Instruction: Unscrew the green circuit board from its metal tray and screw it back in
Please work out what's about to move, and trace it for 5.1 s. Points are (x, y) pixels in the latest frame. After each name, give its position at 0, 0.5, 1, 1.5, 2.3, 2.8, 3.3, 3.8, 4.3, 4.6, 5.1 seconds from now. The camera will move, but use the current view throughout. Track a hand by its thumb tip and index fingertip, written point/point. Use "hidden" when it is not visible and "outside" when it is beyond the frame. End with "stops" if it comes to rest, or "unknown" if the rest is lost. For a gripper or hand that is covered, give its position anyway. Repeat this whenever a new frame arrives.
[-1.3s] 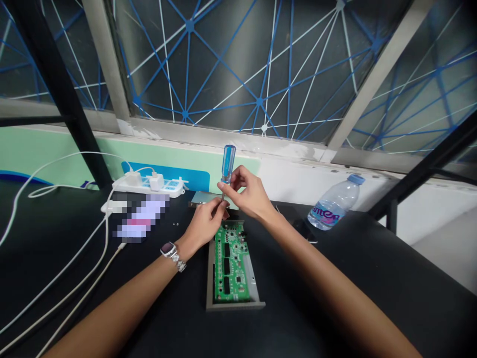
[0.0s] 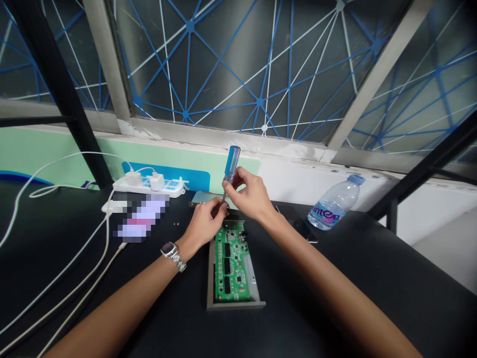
left hand: (227, 204)/(228, 212) (227, 204)/(229, 211) (224, 207)/(230, 206) (225, 207)/(227, 203) (227, 211)/(229, 208) (230, 210)/(229, 210) (234, 211)/(232, 214) (226, 210)/(227, 211) (229, 209)/(228, 207) stops
right hand: (225, 183)/(233, 187) (225, 183)/(234, 188) (224, 188)/(231, 189) (221, 196)/(225, 199) (222, 198)/(224, 199) (217, 199)/(218, 199) (218, 196)/(222, 195) (222, 195)/(227, 195) (218, 199)/(220, 195) (217, 197)/(217, 198) (218, 199)/(224, 196)

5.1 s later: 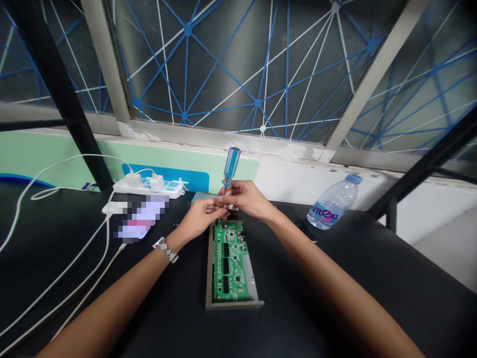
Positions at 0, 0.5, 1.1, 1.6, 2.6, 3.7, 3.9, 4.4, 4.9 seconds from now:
blue-handled screwdriver: (227, 181) (223, 180) (223, 179) (226, 180) (221, 180) (276, 222) (277, 223) (271, 224) (277, 223)
small screw: hidden hidden hidden hidden hidden (223, 235) (225, 233) (225, 223) (205, 209)
left hand: (230, 210)/(230, 209) (222, 209)/(222, 208) (224, 209)/(223, 211) (230, 210)/(229, 215) (223, 209)/(218, 212) (218, 235)/(222, 239) (221, 233)/(223, 236) (220, 225)/(223, 228) (201, 212)/(203, 215)
right hand: (216, 200)/(222, 196) (220, 196)/(222, 195) (213, 199)/(214, 197) (214, 197)/(218, 198) (220, 201)/(220, 202) (253, 225)/(266, 223) (254, 225)/(267, 224) (255, 223)/(261, 221) (259, 219)/(266, 220)

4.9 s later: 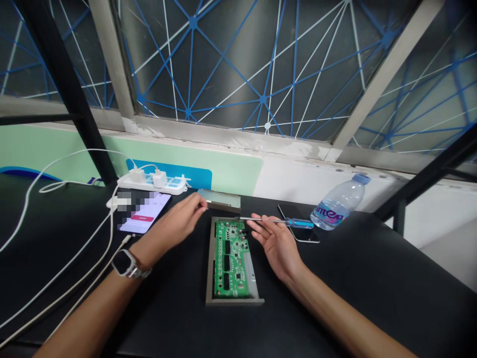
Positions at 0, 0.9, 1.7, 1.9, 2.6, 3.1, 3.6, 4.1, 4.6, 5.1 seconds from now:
blue-handled screwdriver: (280, 222) (272, 222) (275, 219) (282, 216) (322, 200) (296, 196) (237, 172) (238, 177) stops
metal tray with green circuit board: (232, 261) (232, 261) (232, 261) (232, 261) (231, 271) (230, 265) stops
left hand: (203, 208)/(205, 211) (180, 220)/(183, 217) (181, 225)/(187, 217) (196, 242)/(211, 225) (259, 258)/(251, 258) (230, 219)/(234, 222) (231, 215)/(235, 211) (232, 214)/(237, 216) (232, 214)/(235, 216) (232, 214)/(232, 217)
right hand: (262, 218)/(269, 219) (253, 222)/(261, 223) (255, 220)/(263, 221) (260, 217)/(269, 218) (289, 201)/(297, 201) (270, 208)/(273, 208) (229, 190)/(228, 190) (231, 193)/(229, 195) (229, 195)/(226, 192) (229, 179)/(242, 187)

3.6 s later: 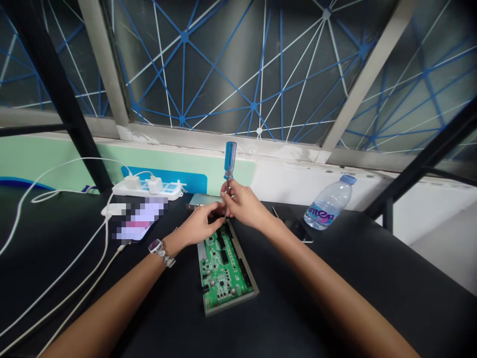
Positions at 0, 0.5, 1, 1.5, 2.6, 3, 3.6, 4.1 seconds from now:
right hand: (222, 194)/(221, 194) (223, 198)/(222, 199) (222, 199)/(219, 197) (221, 184)/(234, 191) (225, 186)/(229, 191) (222, 187)/(235, 192) (226, 188)/(231, 192) (221, 186)/(234, 193)

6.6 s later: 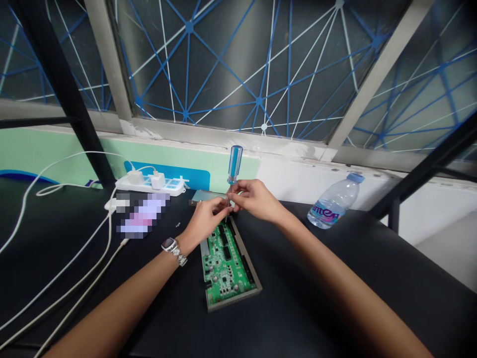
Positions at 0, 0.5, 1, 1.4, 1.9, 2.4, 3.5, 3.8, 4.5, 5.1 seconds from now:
blue-handled screwdriver: (233, 180) (234, 181) (235, 178) (234, 178) (236, 178) (233, 178) (235, 179) (234, 179) (275, 208) (271, 220)
left hand: (233, 209)/(234, 208) (238, 208)/(238, 211) (232, 209)/(233, 209) (234, 209)/(235, 211) (235, 210)/(236, 211) (232, 210)/(233, 211) (230, 211)/(233, 211) (230, 211)/(230, 213) (216, 236)/(219, 233) (218, 232)/(220, 235)
right hand: (229, 197)/(231, 198) (226, 196)/(229, 198) (231, 197)/(232, 198) (223, 199)/(225, 198) (228, 197)/(234, 197) (229, 198)/(225, 196) (229, 198)/(229, 198) (226, 199)/(230, 200) (253, 215)/(265, 212) (254, 221)/(265, 220)

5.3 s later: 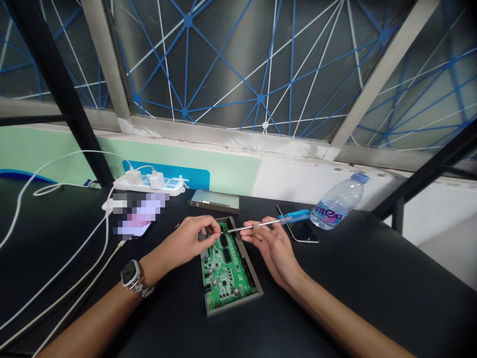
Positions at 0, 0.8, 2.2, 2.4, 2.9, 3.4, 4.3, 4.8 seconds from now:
blue-handled screwdriver: (273, 221) (269, 225) (271, 224) (271, 224) (284, 219) (273, 185) (228, 177) (228, 179)
metal tray with green circuit board: (227, 266) (227, 266) (227, 266) (227, 266) (232, 265) (237, 265) stops
left hand: (218, 234)/(219, 236) (219, 231)/(225, 232) (179, 225)/(185, 228) (181, 226)/(185, 224) (211, 217)/(216, 223) (227, 219)/(235, 212) (223, 216)/(229, 217) (223, 214)/(229, 214)
right hand: (254, 224)/(266, 221) (255, 222)/(256, 226) (249, 226)/(254, 228) (250, 227)/(255, 229) (258, 222)/(268, 224) (247, 202)/(251, 197) (222, 194)/(224, 195) (221, 195)/(225, 197)

